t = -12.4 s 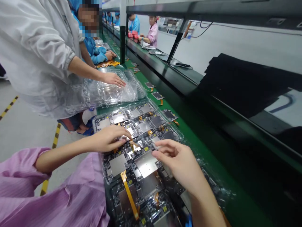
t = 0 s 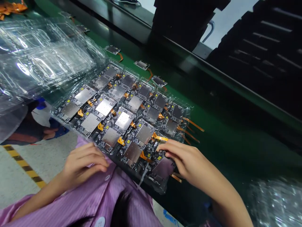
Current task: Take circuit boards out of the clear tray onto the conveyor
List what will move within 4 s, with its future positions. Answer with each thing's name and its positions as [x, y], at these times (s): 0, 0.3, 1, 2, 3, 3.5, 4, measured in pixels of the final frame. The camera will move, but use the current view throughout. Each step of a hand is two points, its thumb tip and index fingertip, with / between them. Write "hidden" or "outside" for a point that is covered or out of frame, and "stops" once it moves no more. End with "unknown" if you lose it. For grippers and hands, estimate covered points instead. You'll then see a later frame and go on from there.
circuit board with metal shield and orange ribbon: [163, 168] [164, 164] [163, 166] [155, 168] [161, 169] stops
circuit board with metal shield and orange ribbon: [159, 81] [159, 81] [159, 81] [159, 81] [159, 81] [192, 101] hidden
left hand: [113, 169]/[115, 169] [143, 184]/[146, 177] [139, 174]/[138, 174] unknown
right hand: [169, 150]/[158, 151] [172, 146]/[160, 147] [171, 147]/[159, 147] [160, 150]/[151, 153] [207, 118]/[204, 117] [195, 106]/[198, 102] unknown

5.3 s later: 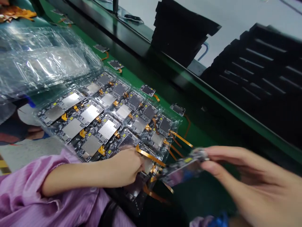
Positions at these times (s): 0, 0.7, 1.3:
circuit board with metal shield and orange ribbon: hidden [146, 166] [152, 169]
circuit board with metal shield and orange ribbon: [178, 110] [178, 110] [194, 119]

